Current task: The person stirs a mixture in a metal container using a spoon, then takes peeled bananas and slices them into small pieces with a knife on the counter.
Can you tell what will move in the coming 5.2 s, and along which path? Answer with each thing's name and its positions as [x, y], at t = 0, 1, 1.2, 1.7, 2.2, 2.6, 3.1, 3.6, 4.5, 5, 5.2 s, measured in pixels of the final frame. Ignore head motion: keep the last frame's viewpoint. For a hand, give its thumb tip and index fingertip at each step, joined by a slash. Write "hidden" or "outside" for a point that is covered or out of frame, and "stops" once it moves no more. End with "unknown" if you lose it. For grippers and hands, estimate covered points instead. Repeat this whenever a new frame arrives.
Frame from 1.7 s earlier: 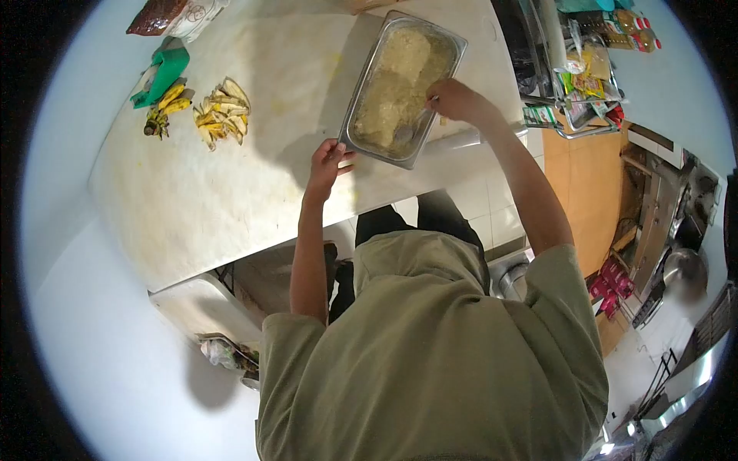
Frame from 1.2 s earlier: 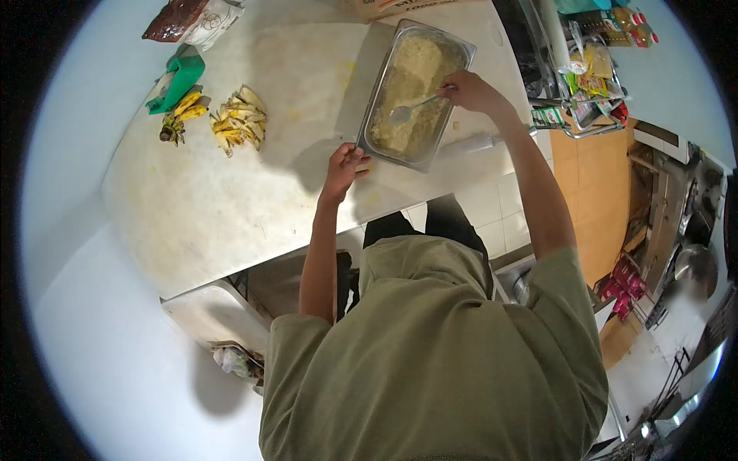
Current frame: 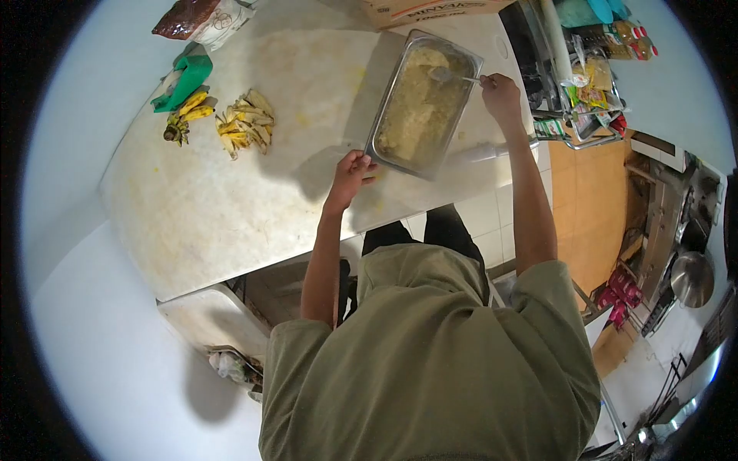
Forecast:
rectangular metal pan of batter: [423, 104] [424, 110] [419, 113] [405, 114] [408, 114] [409, 113] [367, 130] [355, 153] [359, 141] [368, 129] [369, 129]
metal spoon: [454, 77] [437, 103] [446, 107] [430, 122] [433, 142] [429, 170] [408, 166] [408, 170] [407, 127] [419, 115] [421, 116]
left hand: [368, 157]/[371, 158] [381, 174]/[384, 177] [391, 184]/[394, 188] [378, 172]/[380, 171] [349, 57]/[350, 60] [360, 56]/[362, 63] [289, 135]/[301, 132] [297, 203]/[309, 198] [315, 201]/[322, 197] [332, 193]/[339, 192] [334, 194]/[340, 192]
right hand: [483, 77]/[484, 82] [457, 113]/[460, 123] [457, 133]/[459, 140] [438, 148]/[434, 156] [447, 169]/[445, 175] [446, 195]/[441, 196] [428, 184]/[430, 191] [424, 175]/[427, 175] [413, 149]/[418, 149] [419, 132]/[414, 134] [420, 134]/[415, 139]

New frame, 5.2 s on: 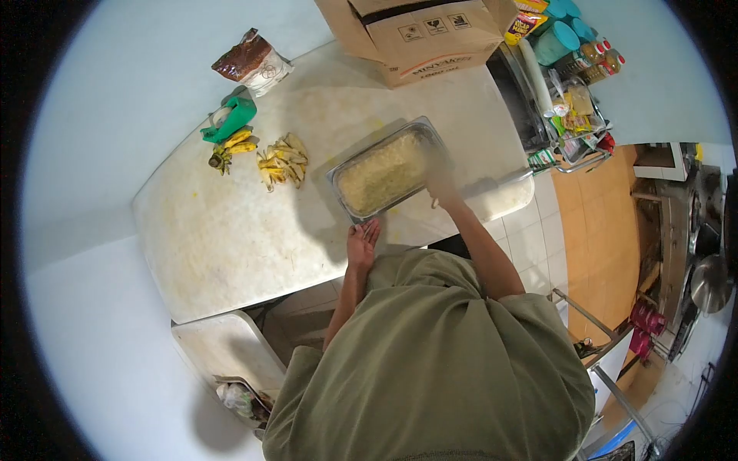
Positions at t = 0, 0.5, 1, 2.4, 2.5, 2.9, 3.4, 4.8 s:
rectangular metal pan of batter: [386, 168] [387, 167] [388, 167] [429, 141] [428, 141] [425, 141] [428, 140] [439, 135]
metal spoon: [428, 156] [425, 156] [427, 156] hidden hidden hidden hidden [466, 144]
left hand: [356, 224]/[362, 223] [357, 224]/[363, 223] [359, 223]/[362, 224] [395, 190]/[400, 191] [395, 190]/[401, 191] [394, 190]/[400, 191] [395, 190]/[401, 192] [410, 187]/[412, 189]
right hand: [428, 171]/[424, 176] [428, 174]/[432, 176] [427, 173]/[430, 177] [476, 152]/[474, 158] [476, 151]/[474, 158] [478, 156]/[478, 158] [487, 155]/[485, 158] [478, 156]/[476, 159]

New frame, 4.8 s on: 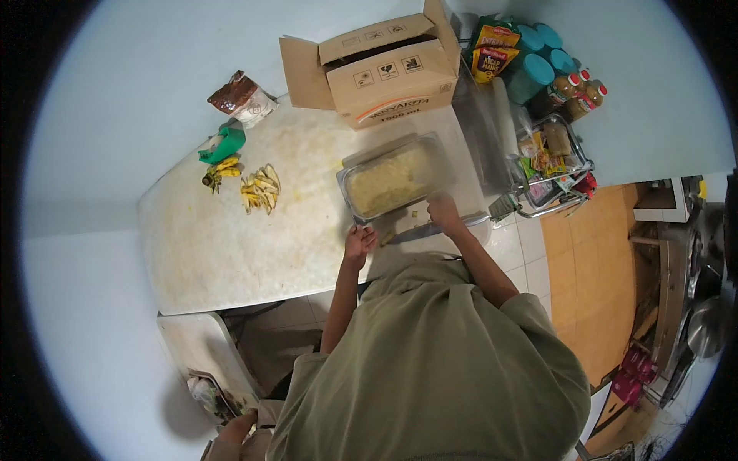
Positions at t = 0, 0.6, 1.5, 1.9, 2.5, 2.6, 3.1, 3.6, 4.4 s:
right hand: [428, 199]/[427, 201] [424, 199]/[420, 202] [414, 209]/[410, 211] [438, 197]/[437, 200] [441, 196]/[442, 198] [447, 192]/[449, 193] [452, 186]/[449, 189] [428, 193]/[424, 197] [429, 216]/[430, 209]

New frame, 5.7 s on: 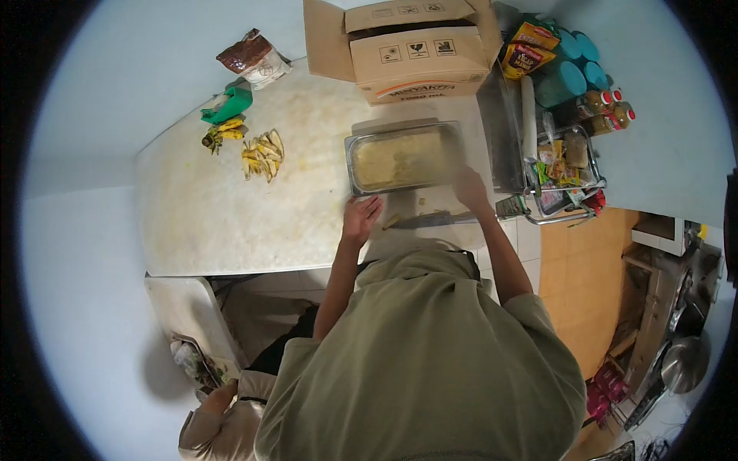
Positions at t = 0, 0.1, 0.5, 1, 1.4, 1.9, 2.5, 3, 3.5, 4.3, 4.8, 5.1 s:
metal spoon: hidden hidden hidden [446, 162] [443, 156] [447, 138] [448, 141] [439, 144] stops
large steel kitchen knife: [441, 219] [441, 219] [441, 219] [441, 219] [441, 219] [441, 219] [441, 219] [441, 219] [438, 222] [419, 244] [416, 252] [415, 252]
left hand: [364, 200]/[360, 191] [358, 198]/[358, 192] [355, 197]/[358, 195] [344, 197]/[343, 191] [349, 192]/[350, 189] [348, 199]/[351, 195] [349, 202]/[352, 198] [350, 215]/[351, 213] [388, 228]/[383, 222] [396, 226]/[395, 221] stops
right hand: [454, 171]/[456, 173] [454, 169]/[457, 171] [471, 169]/[472, 176] [472, 165]/[476, 167] [462, 152]/[462, 146] [472, 123]/[469, 127] [455, 126]/[460, 132] [476, 152]/[482, 155] [469, 230]/[466, 220] [437, 277]/[443, 275] [425, 282]/[431, 281] [421, 283]/[428, 284]

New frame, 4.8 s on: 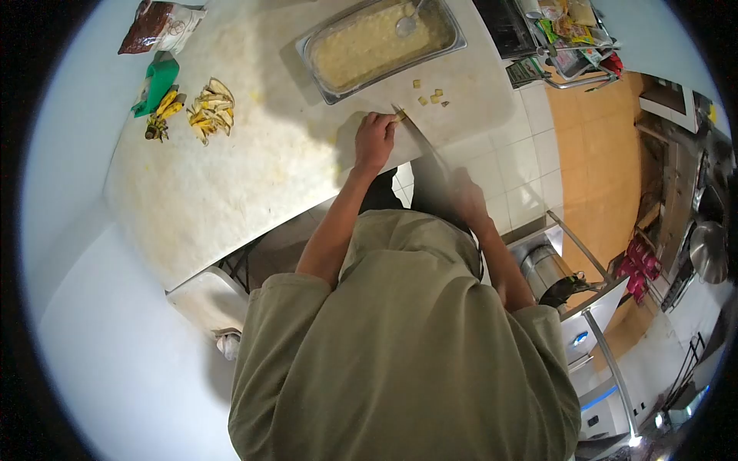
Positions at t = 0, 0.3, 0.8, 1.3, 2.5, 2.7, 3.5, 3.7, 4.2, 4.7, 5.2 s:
large steel kitchen knife: [429, 145] [427, 146] [416, 147] [430, 154] [419, 154] [418, 147] [401, 143] [409, 150] [408, 149] [403, 151] [420, 148]
left hand: [394, 124]/[394, 120] [393, 124]/[393, 120] [393, 125]/[393, 122] [391, 125]/[391, 123] [391, 127]/[388, 121] [389, 125]/[386, 121] [386, 127]/[385, 123] [387, 125]/[385, 121] [385, 129]/[383, 122] [385, 130]/[383, 124] [383, 117]/[380, 112]
right hand: [450, 179]/[457, 176] [446, 181]/[453, 180] [429, 182]/[438, 181] [441, 188]/[451, 188] [431, 188]/[441, 188] [425, 183]/[436, 184] [412, 171]/[420, 173] [423, 180]/[434, 182] [421, 185]/[431, 186] [414, 183]/[424, 184] [431, 182]/[444, 182]

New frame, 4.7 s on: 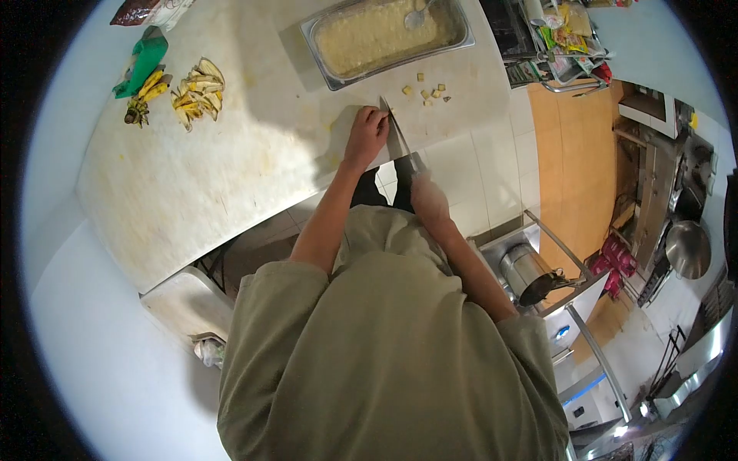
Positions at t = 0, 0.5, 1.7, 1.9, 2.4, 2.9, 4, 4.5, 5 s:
large steel kitchen knife: [405, 143] [421, 141] [466, 149] [460, 148] [459, 152] [436, 144] [397, 130] [393, 124] [406, 138]
long banana strip with dark tip: hidden hidden hidden [186, 116] [303, 117] [390, 108] [366, 124] [365, 129] [362, 121]
left hand: [386, 121]/[385, 115] [386, 108]/[383, 103] [205, 108]/[205, 112] [177, 112]/[179, 114] [275, 127]/[277, 108] [371, 121]/[368, 111] [345, 140]/[344, 135] stops
right hand: [412, 177]/[422, 178] [429, 176]/[442, 177] [468, 176]/[468, 190] [465, 176]/[465, 191] [463, 181]/[462, 192] [448, 181]/[453, 183] [413, 164]/[420, 163] [408, 158]/[418, 157] [419, 172]/[430, 171]

